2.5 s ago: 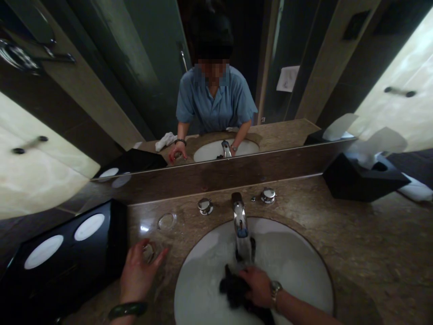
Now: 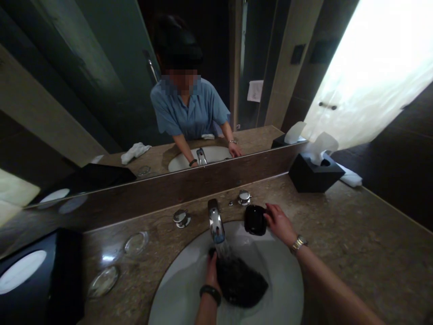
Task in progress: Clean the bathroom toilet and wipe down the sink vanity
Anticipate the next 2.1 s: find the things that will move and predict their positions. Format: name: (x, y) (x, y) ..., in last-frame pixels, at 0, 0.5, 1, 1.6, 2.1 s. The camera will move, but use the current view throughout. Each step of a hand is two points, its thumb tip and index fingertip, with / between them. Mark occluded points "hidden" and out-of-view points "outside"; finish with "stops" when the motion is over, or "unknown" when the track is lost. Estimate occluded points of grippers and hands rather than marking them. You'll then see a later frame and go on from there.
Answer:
black cleaning cloth: hidden (252, 271) (236, 285) (219, 279) (243, 271)
black soap dish: (255, 219) (245, 242) (286, 219) (294, 214) (294, 214)
right hand: (266, 214)/(265, 205) (250, 249)/(244, 232) (294, 215)/(291, 207) (246, 254)/(237, 247) (282, 281)/(273, 280)

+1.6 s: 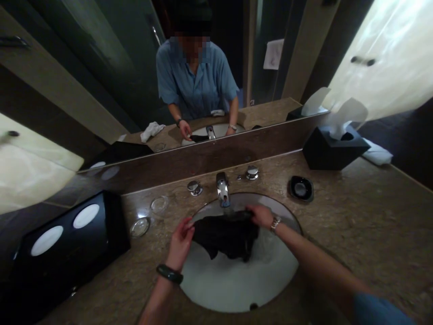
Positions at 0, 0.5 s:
black cleaning cloth: (225, 235) (247, 233)
left hand: (200, 227)/(195, 221) (196, 256)/(196, 249)
right hand: (250, 220)/(243, 214) (281, 242)/(273, 242)

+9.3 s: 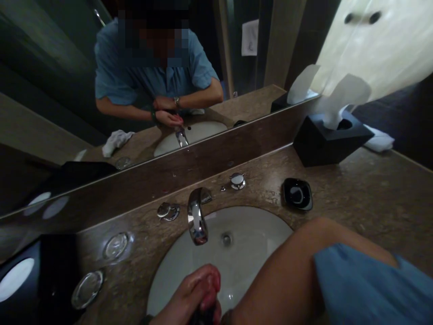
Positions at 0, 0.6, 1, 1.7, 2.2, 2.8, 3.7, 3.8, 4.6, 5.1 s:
black cleaning cloth: (205, 314) outside outside outside outside outside hidden hidden outside outside
left hand: (214, 276)/(214, 294) (249, 288)/(247, 300) outside/(222, 314) outside unknown

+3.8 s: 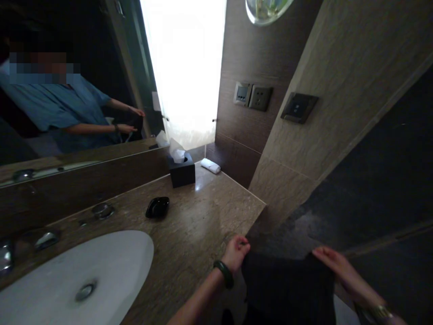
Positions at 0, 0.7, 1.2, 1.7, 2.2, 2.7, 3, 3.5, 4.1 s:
black cleaning cloth: (288, 289) (233, 213) (240, 195) (209, 188) hidden hidden hidden hidden hidden
rolled white hand towel: (210, 166) (210, 166) (210, 166) (210, 166) (206, 163) (206, 171) (205, 173) (206, 169) (211, 184)
left hand: (255, 241)/(246, 240) (152, 250)/(147, 248) (154, 198)/(144, 202) (165, 163)/(161, 165) (169, 167)/(165, 167) unknown
right hand: (313, 251)/(320, 258) (215, 212)/(216, 201) (233, 202)/(229, 195) (201, 187)/(193, 181) (213, 171)/(210, 167) (211, 173)/(202, 171) (210, 170)/(203, 169) (207, 172)/(208, 170) (218, 190)/(213, 189)

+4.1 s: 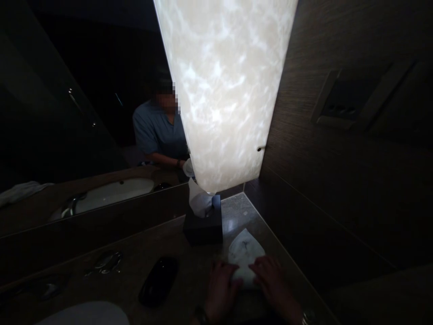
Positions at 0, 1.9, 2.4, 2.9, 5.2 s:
rolled white hand towel: (245, 260) (246, 220) stops
black tissue box: (203, 222) (219, 266) (209, 269) stops
white tissue: (200, 199) (200, 199) (216, 226) (205, 224) outside
left hand: (237, 279)/(240, 268) (191, 281)/(189, 262) (175, 258)/(171, 237) (159, 210)/(165, 200) outside
right hand: (256, 274)/(248, 265) (229, 235)/(230, 220) (208, 224)/(209, 221) (215, 212)/(217, 197) unknown

